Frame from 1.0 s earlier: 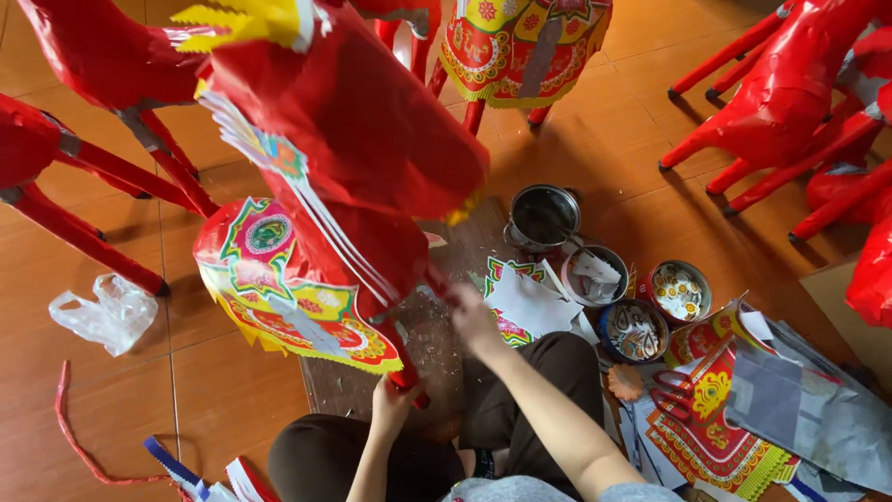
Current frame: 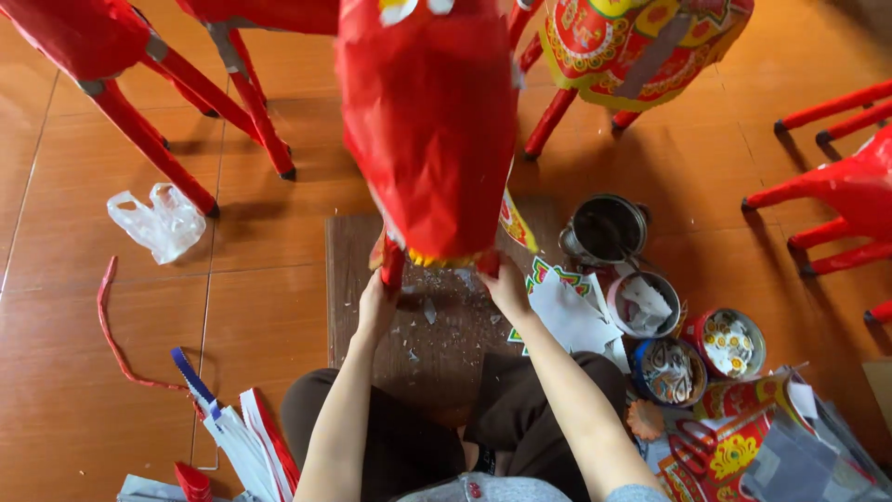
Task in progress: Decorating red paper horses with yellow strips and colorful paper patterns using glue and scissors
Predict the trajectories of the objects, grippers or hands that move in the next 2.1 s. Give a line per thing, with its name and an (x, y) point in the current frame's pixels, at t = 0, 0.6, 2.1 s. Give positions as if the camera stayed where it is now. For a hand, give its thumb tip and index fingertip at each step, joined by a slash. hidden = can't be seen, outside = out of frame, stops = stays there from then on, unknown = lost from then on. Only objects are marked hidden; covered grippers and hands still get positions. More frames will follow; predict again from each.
red paper horse with yellow mane and colorful saddle: (429, 139) (452, 138) (414, 190)
left hand: (398, 288)/(387, 269) (388, 293)/(378, 270) (408, 362)/(409, 357)
right hand: (471, 268)/(484, 254) (469, 279)/(492, 252) (696, 494)/(695, 497)

